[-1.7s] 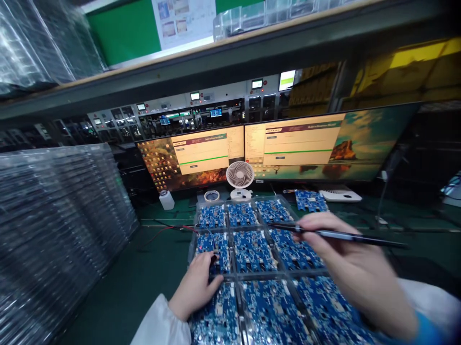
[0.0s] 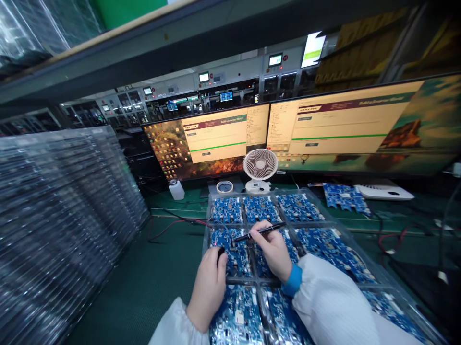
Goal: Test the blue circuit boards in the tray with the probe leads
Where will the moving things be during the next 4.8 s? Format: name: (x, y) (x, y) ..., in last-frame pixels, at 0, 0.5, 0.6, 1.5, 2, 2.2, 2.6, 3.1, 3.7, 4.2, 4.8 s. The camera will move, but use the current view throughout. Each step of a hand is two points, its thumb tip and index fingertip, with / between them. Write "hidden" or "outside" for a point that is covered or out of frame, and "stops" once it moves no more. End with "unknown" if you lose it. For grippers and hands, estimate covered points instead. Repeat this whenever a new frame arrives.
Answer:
black marker pen: (258, 233) (248, 241) (247, 248) (279, 239) (278, 241) (280, 243) stops
red and black probe leads: (191, 220) (191, 220) (191, 220) (190, 219) (198, 224) (202, 223) (202, 222) (210, 199) (207, 207) (181, 232) (207, 205)
black pen cap: (220, 253) (223, 259) (228, 260) hidden hidden hidden hidden hidden hidden hidden hidden
left hand: (224, 254)/(227, 251) (229, 258)/(230, 253) (232, 262)/(234, 258) (211, 226)/(215, 223) (224, 239)/(226, 241) (229, 241)/(229, 247) (227, 238)/(230, 243) (232, 207)/(232, 204) (228, 207)/(228, 203) (213, 220)/(219, 210) (236, 207)/(239, 210)
right hand: (251, 229)/(252, 235) (240, 244)/(241, 245) (237, 252)/(238, 251) (279, 246)/(267, 239) (276, 248)/(265, 239) (276, 248)/(266, 241) (276, 249)/(266, 243) (276, 251)/(267, 245) stops

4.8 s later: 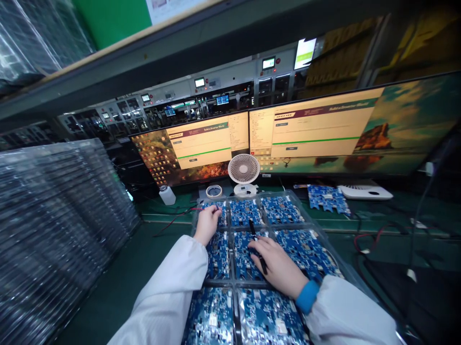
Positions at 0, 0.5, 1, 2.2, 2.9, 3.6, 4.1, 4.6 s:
red and black probe leads: (190, 210) (190, 207) (191, 204) (186, 208) (175, 205) (179, 203) (180, 201) (171, 208)
left hand: (220, 211)/(222, 214) (213, 210)/(215, 210) (215, 211)/(217, 210) (209, 191)/(210, 195) (199, 203)/(199, 202) (202, 201)/(196, 200) (203, 204)/(199, 197) (191, 203)/(192, 199)

